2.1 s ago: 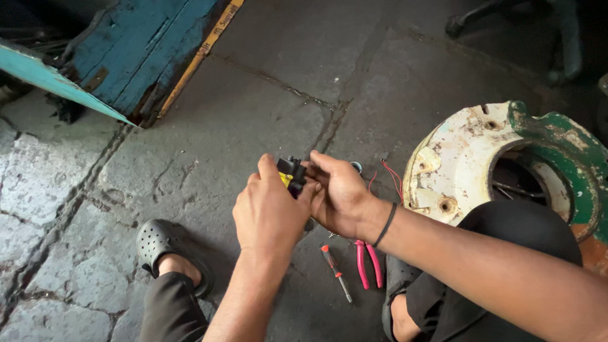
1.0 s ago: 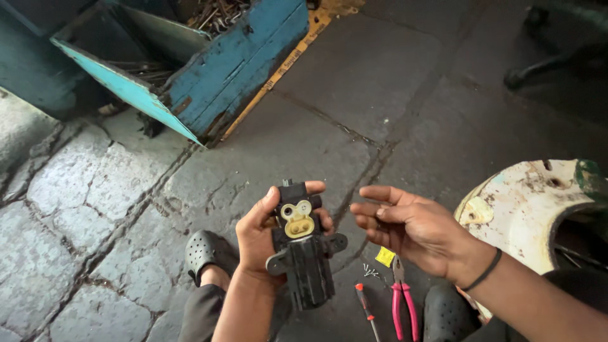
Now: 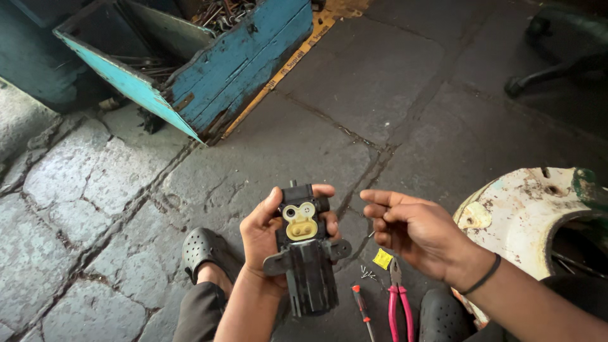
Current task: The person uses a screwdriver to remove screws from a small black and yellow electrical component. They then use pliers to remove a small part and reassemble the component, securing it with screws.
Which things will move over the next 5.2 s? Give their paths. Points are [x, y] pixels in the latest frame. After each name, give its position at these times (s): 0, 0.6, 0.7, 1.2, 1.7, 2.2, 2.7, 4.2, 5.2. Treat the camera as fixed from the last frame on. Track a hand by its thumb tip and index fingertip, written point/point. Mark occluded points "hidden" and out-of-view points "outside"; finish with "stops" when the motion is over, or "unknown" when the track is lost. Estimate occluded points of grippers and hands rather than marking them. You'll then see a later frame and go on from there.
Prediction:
black and yellow pump motor: [306, 251] [310, 250] [310, 250] [314, 249] [313, 250] [311, 249] [297, 235] [256, 223] [270, 222]
pink-handled pliers: [398, 298] [398, 298] [398, 298] [398, 298] [398, 298] [398, 298] [398, 298] [398, 298] [396, 285]
small white valve part: hidden hidden hidden [373, 193] [365, 204] [365, 207] [374, 191] hidden [363, 250]
left hand: [273, 187]/[330, 189] [279, 189]/[333, 190] [281, 191]/[332, 192] [288, 194]/[336, 195] [289, 194]/[333, 195] [288, 192]/[331, 194] [269, 181]/[305, 184] [211, 182]/[240, 186] [226, 178]/[265, 176]
right hand: [384, 212]/[363, 197] [384, 186]/[372, 196] [384, 192]/[369, 191] [379, 196]/[376, 191] [374, 203]/[365, 198] [373, 209]/[369, 204] [384, 192]/[373, 190] [350, 253]/[358, 254] [379, 281]/[408, 270]

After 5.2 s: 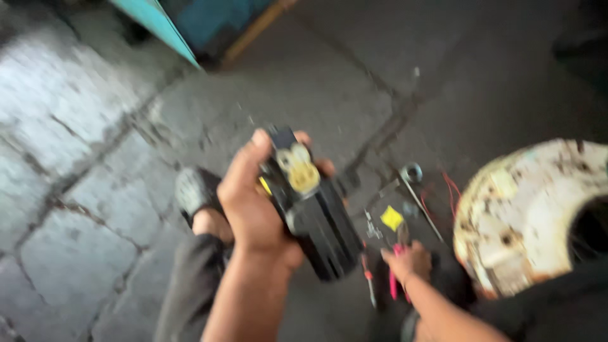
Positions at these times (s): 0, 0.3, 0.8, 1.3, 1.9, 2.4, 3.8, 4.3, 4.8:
black and yellow pump motor: [309, 204] [326, 208] [337, 204] [324, 196] [338, 200] [357, 199] [390, 205] [358, 187] [348, 191]
pink-handled pliers: [400, 258] [404, 253] [393, 254] [411, 267] [415, 260] [402, 286] stops
left hand: [257, 143]/[303, 145] [275, 136]/[331, 129] [298, 136]/[335, 135] [279, 136]/[308, 143] [292, 135]/[325, 149] [316, 139]/[344, 153] [353, 155]/[389, 151] [286, 142]/[337, 142] [324, 162]/[347, 146]
right hand: [383, 252]/[412, 245] [395, 255]/[417, 250] [399, 234]/[397, 240] [386, 250]/[391, 250] [387, 235]/[395, 237] [402, 192]/[382, 177] [411, 189]/[374, 208] [409, 214]/[418, 226] [350, 275]/[356, 283]

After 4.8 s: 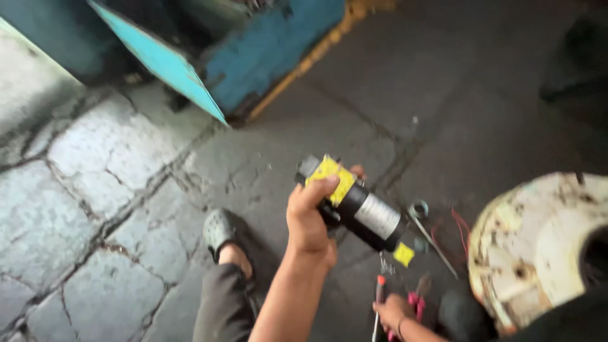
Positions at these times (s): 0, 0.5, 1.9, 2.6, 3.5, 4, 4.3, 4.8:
black and yellow pump motor: [351, 204] [339, 189] [342, 177] [340, 179] [339, 178] [339, 178] [340, 189] [340, 185]
red and black screwdriver: [379, 304] [376, 253] [469, 198] [457, 207] [456, 215] [450, 219] [446, 204] [486, 196]
left hand: [330, 180]/[350, 168] [308, 165]/[321, 160] [343, 156]/[340, 163] [342, 158]/[338, 162] [355, 161]/[340, 162] [357, 162]/[336, 159] [342, 160]/[325, 168] [338, 155]/[329, 168]
right hand: [371, 302]/[378, 311] [381, 243]/[371, 240] [436, 234]/[420, 212] [431, 235]/[410, 214] [432, 235]/[408, 218] [426, 231]/[398, 226] [428, 237]/[395, 208] [461, 197]/[428, 190]

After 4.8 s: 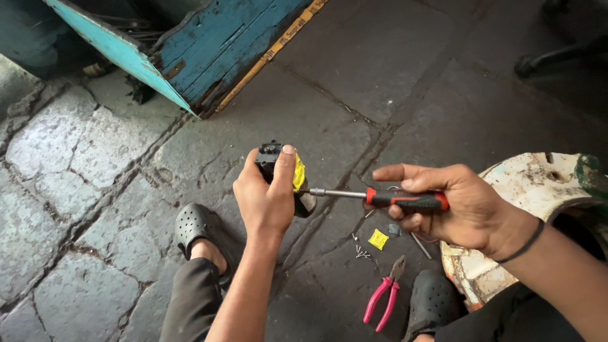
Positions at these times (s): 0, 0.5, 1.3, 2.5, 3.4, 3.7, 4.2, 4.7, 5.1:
black and yellow pump motor: [293, 179] [297, 184] [303, 185] [289, 187] [298, 187] [299, 188] [301, 190] stops
red and black screwdriver: [378, 198] [373, 200] [376, 157] [367, 169] [372, 156] [375, 169] [378, 168] [378, 162] [376, 170]
left hand: [288, 148]/[282, 161] [297, 159]/[285, 163] [277, 151]/[288, 159] [272, 156]/[275, 168] [270, 153]/[281, 160] [271, 150]/[283, 157] [283, 154]/[286, 166] stops
right hand: [411, 185]/[383, 179] [390, 213]/[368, 197] [411, 134]/[420, 120] [396, 148]/[402, 149] [416, 144]/[409, 123] [415, 165]/[393, 128] [416, 139]/[423, 145] [411, 154]/[413, 130] [412, 165]/[408, 161]

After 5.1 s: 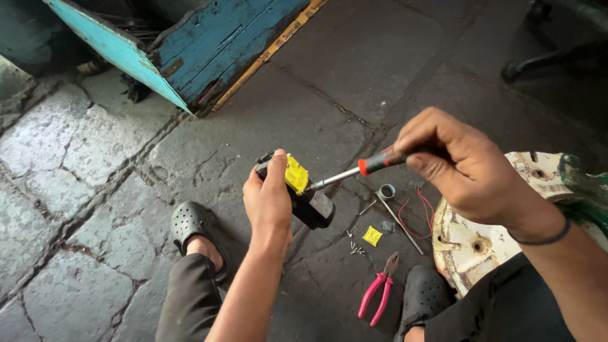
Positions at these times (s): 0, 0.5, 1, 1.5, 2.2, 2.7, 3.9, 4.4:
red and black screwdriver: [372, 164] [371, 159] [368, 152] [366, 155] [373, 166] stops
right hand: [406, 159]/[403, 156] [416, 139]/[415, 124] [408, 144]/[403, 105] [415, 145]/[413, 107] [404, 140]/[412, 141] [414, 133]/[402, 138] [402, 155]/[404, 128] [408, 162]/[409, 126]

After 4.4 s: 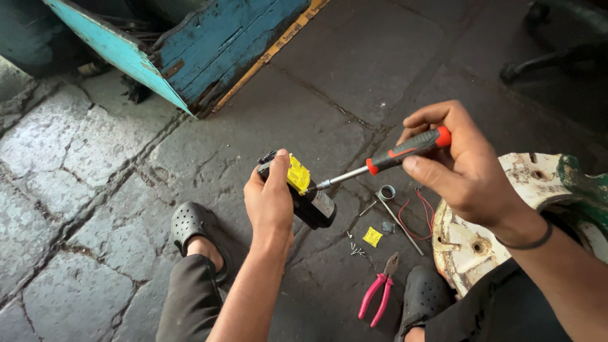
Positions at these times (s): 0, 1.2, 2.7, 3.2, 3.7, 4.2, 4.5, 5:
black and yellow pump motor: [302, 190] [299, 188] [301, 188] [325, 196] [335, 204] [299, 193] [297, 188] [287, 188]
red and black screwdriver: [380, 163] [381, 165] [409, 150] [368, 211] [374, 212] [363, 251] [371, 255] [363, 208]
long dark screw: hidden hidden hidden [336, 206] [344, 213] [356, 237] [361, 248] [369, 263]
left hand: [280, 155]/[289, 161] [278, 151]/[286, 157] [276, 151]/[287, 158] [315, 162]/[321, 173] [330, 168]/[327, 180] [279, 157]/[286, 165] [272, 151]/[282, 158] [262, 152]/[272, 157]
right hand: [413, 163]/[414, 127] [418, 135]/[413, 134] [447, 129]/[439, 107] [340, 219]/[349, 211] [347, 215]/[356, 209] [358, 256]/[364, 255] [366, 262]/[372, 260] [361, 215]/[359, 209]

